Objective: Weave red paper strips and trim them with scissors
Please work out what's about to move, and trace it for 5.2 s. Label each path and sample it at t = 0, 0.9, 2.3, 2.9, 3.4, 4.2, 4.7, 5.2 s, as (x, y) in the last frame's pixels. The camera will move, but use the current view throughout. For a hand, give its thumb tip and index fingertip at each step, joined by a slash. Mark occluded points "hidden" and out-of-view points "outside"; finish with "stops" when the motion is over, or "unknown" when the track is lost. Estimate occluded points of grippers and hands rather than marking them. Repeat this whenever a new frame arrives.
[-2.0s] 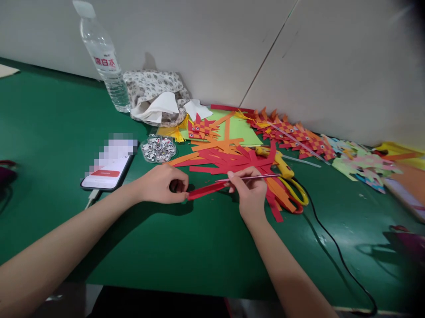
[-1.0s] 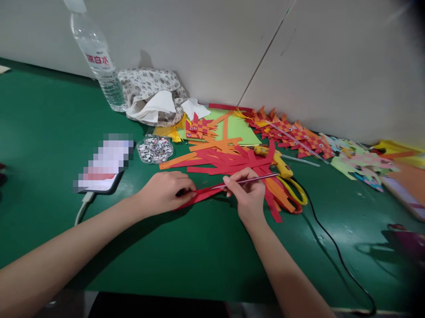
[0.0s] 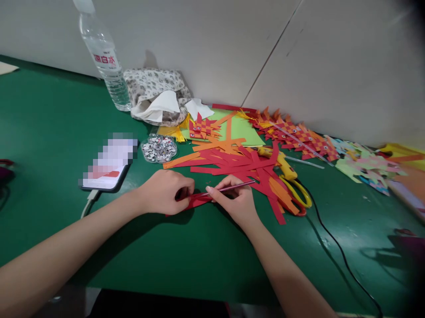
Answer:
pink metal tweezers: (227, 189) (237, 185) (222, 191) (226, 188) (226, 188) (237, 184) (244, 183) (225, 193)
right hand: (208, 190)/(217, 194) (217, 184)/(226, 189) (203, 195)/(214, 197) (206, 191)/(217, 195) (208, 191)/(218, 194) (216, 183)/(225, 190) (222, 180)/(231, 188) (205, 194)/(215, 199)

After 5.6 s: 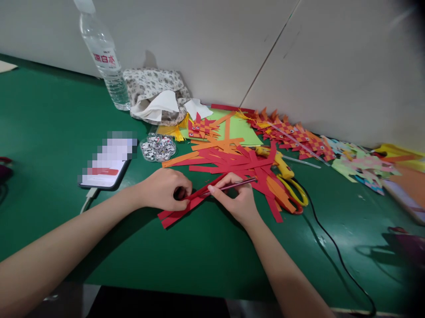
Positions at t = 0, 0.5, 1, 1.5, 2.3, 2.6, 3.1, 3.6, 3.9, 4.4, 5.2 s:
pink metal tweezers: (230, 187) (224, 192) (222, 191) (222, 191) (222, 192) (223, 192) (222, 193) (222, 193) (222, 192) (221, 192) (227, 186)
right hand: (211, 187)/(218, 193) (205, 193)/(214, 196) (205, 193)/(214, 197) (204, 194)/(214, 196) (204, 194)/(214, 198) (204, 194)/(214, 196) (203, 194)/(214, 197) (203, 194)/(214, 197) (204, 194)/(213, 197) (203, 193)/(212, 197) (210, 186)/(219, 192)

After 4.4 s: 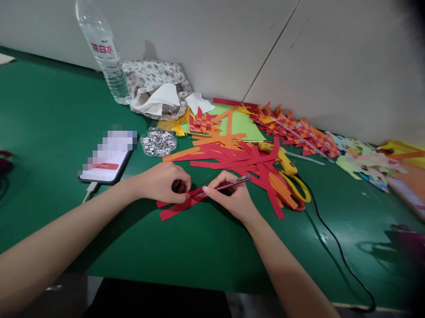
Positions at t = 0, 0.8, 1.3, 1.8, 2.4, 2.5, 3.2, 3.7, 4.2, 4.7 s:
pink metal tweezers: (222, 187) (229, 182) (226, 185) (226, 187) stops
left hand: (185, 195)/(185, 195) (185, 196)/(185, 196) (185, 195)/(185, 195) (184, 196)/(185, 195) (183, 193)/(183, 194) (185, 194)/(184, 193) (189, 192)/(190, 194) (191, 192)/(192, 195) (189, 191)/(190, 195) (192, 201)/(195, 197)
right hand: (205, 189)/(214, 192) (211, 181)/(220, 187) (207, 186)/(217, 190) (206, 188)/(217, 191) stops

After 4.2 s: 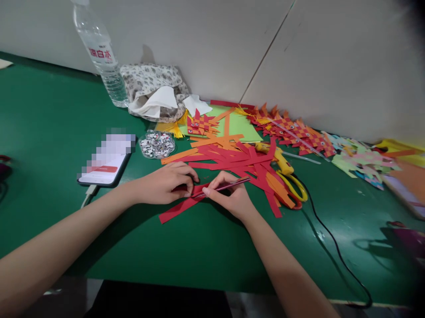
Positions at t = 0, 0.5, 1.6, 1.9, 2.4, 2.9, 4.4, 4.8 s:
pink metal tweezers: (222, 188) (222, 188) (221, 188) (222, 188) (222, 188) (222, 188) (226, 187) (262, 172)
pair of crossed red paper strips: (193, 198) (194, 199) (209, 172) (207, 178) (207, 180) (208, 181) (205, 187) (205, 178)
left hand: (187, 192)/(189, 196) (190, 202)/(193, 198) (199, 175)/(194, 180) (204, 177)/(197, 180) (202, 181)/(192, 174) (203, 183)/(193, 173) (200, 181)/(200, 182) (190, 177)/(195, 171)
right hand: (204, 190)/(215, 193) (206, 191)/(216, 193) (209, 180)/(207, 185) (207, 182)/(211, 187) (207, 184)/(213, 188) (207, 184)/(214, 187) (211, 184)/(218, 190) (248, 161)/(249, 171)

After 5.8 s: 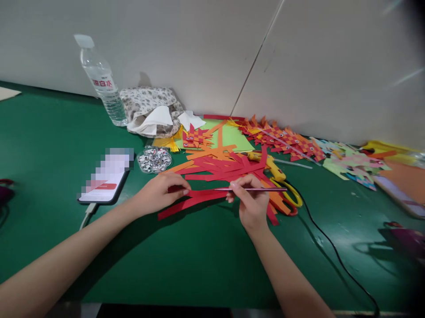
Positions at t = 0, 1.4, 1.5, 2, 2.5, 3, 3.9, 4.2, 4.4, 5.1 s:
pink metal tweezers: (253, 189) (223, 197) (223, 199) (224, 196) (224, 196) (221, 196) (228, 193) (230, 193) (228, 193) (240, 191)
left hand: (186, 191)/(189, 195) (186, 199)/(189, 203) (186, 199)/(189, 203) (188, 199)/(189, 202) (185, 200)/(189, 201) (183, 200)/(187, 202) (186, 201)/(189, 201) (196, 199)/(196, 201) stops
right hand: (232, 183)/(236, 190) (204, 195)/(211, 202) (203, 196)/(211, 203) (205, 195)/(212, 200) (206, 195)/(212, 200) (203, 196)/(209, 201) (210, 194)/(217, 197) (210, 195)/(218, 197) (211, 193)/(219, 196) (224, 191)/(231, 194)

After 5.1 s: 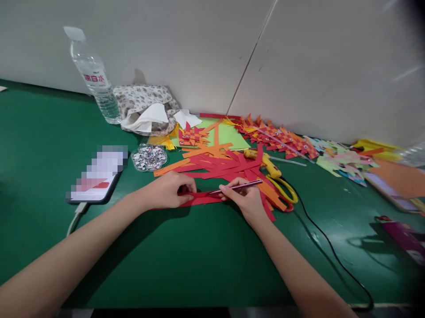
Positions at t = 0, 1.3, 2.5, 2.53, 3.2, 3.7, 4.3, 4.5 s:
pink metal tweezers: (236, 187) (266, 186) (246, 187) (246, 187) (262, 184) (232, 191) (232, 190) (239, 188)
right hand: (221, 187)/(227, 191) (245, 182)/(251, 189) (230, 185)/(236, 190) (230, 184)/(236, 189) (245, 181)/(251, 188) (215, 190)/(220, 195) (216, 188)/(222, 192) (222, 186)/(228, 191)

